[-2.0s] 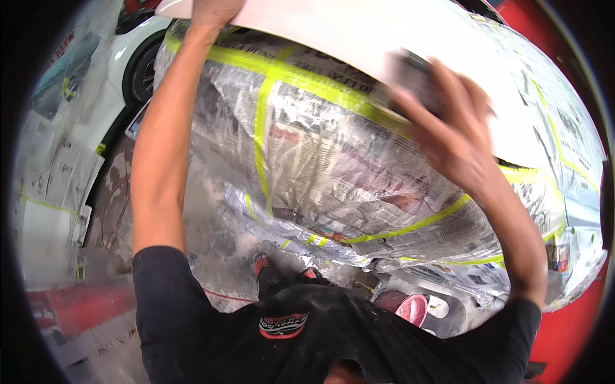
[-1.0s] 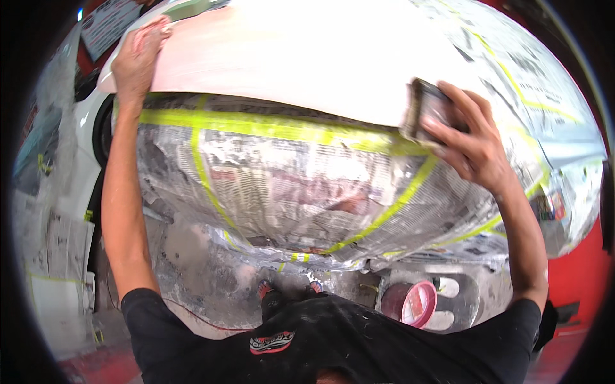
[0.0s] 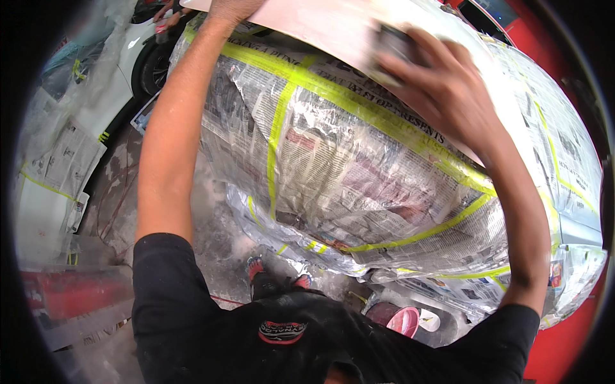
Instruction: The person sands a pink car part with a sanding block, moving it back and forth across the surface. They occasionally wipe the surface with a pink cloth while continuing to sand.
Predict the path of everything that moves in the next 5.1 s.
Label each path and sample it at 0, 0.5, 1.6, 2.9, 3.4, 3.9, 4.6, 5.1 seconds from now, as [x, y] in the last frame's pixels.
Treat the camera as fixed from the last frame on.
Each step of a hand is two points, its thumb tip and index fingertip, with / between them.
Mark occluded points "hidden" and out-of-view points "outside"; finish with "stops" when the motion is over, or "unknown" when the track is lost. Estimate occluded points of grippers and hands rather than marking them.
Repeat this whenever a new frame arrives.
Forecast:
black sanding block with sandpaper: [396, 50] [385, 66] [538, 156] [412, 67] [434, 97] [365, 40] [479, 127] [451, 93]
left hand: outside outside [513, 155]/[510, 145] outside outside stops
right hand: [418, 99]/[396, 70] [403, 114]/[381, 85] [539, 154]/[548, 130] [410, 98]/[395, 61] [423, 116]/[408, 81] [375, 72]/[358, 43] [453, 137]/[460, 106] [428, 109]/[437, 82]

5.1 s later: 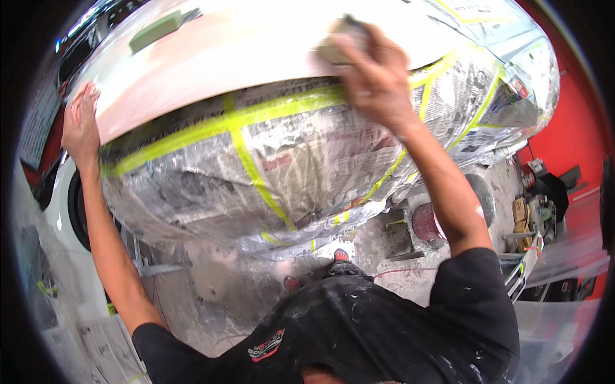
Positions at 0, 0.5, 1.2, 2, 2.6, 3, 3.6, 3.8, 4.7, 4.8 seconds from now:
black sanding block with sandpaper: [346, 40] [414, 35] [389, 50] [427, 34] [433, 48] [435, 46] [438, 30] [432, 27] [502, 88] [498, 85]
pink cloth: [84, 99] [83, 100] [80, 106] [82, 108] [75, 114] [77, 113] [84, 106] [74, 112] [444, 32] [450, 44]
left hand: [88, 96]/[86, 91] [88, 97]/[89, 88] [85, 104]/[85, 94] [83, 107]/[85, 95] [79, 112]/[81, 99] [80, 112]/[82, 99] [83, 112]/[87, 99] [78, 115]/[81, 101] [446, 38]/[435, 33] [450, 51]/[443, 43]
right hand: [338, 66]/[330, 42] [400, 41]/[403, 25] [389, 61]/[393, 41] [433, 39]/[433, 31] [436, 54]/[434, 39] [438, 49]/[438, 36] [438, 34]/[441, 30] [437, 31]/[437, 26] [506, 92]/[502, 74] [500, 87]/[497, 70]

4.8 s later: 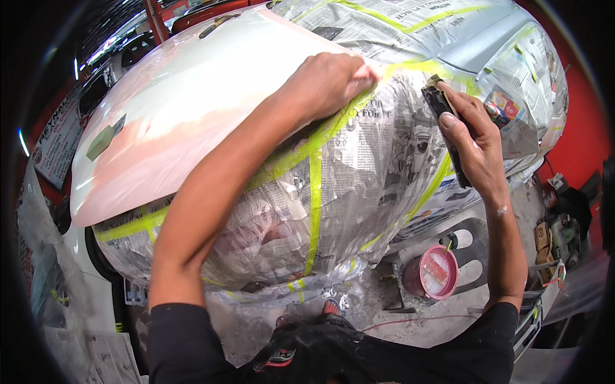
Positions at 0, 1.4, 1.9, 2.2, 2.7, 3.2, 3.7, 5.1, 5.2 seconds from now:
black sanding block with sandpaper: [443, 113] [349, 57] [359, 60] [349, 69] [356, 59] [390, 46] [352, 63] [341, 68] [346, 79]
pink cloth: [365, 73] [110, 194] [110, 188] stops
left hand: [364, 85]/[358, 75] [110, 194]/[108, 172] [112, 194]/[109, 170] [116, 189]/[111, 170] [113, 191]/[110, 169] stops
right hand: [445, 118]/[441, 87] [350, 67]/[358, 52] [360, 69]/[365, 56] [354, 79]/[358, 61] [359, 72]/[367, 56] [389, 51]/[397, 42] [356, 72]/[360, 56] [344, 77]/[354, 63] [342, 82]/[352, 66]

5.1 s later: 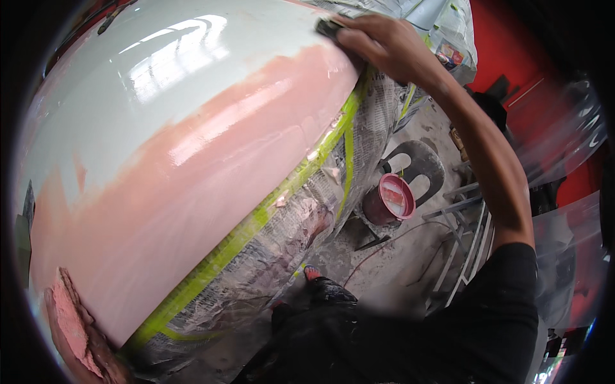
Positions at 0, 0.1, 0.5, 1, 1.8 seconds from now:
black sanding block with sandpaper: [332, 30] [344, 43] [341, 34] [336, 16] [351, 55]
right hand: [347, 41]/[341, 25] [350, 46]/[343, 28] [352, 36]/[346, 21] [344, 21]/[343, 8] [360, 64]/[354, 40]

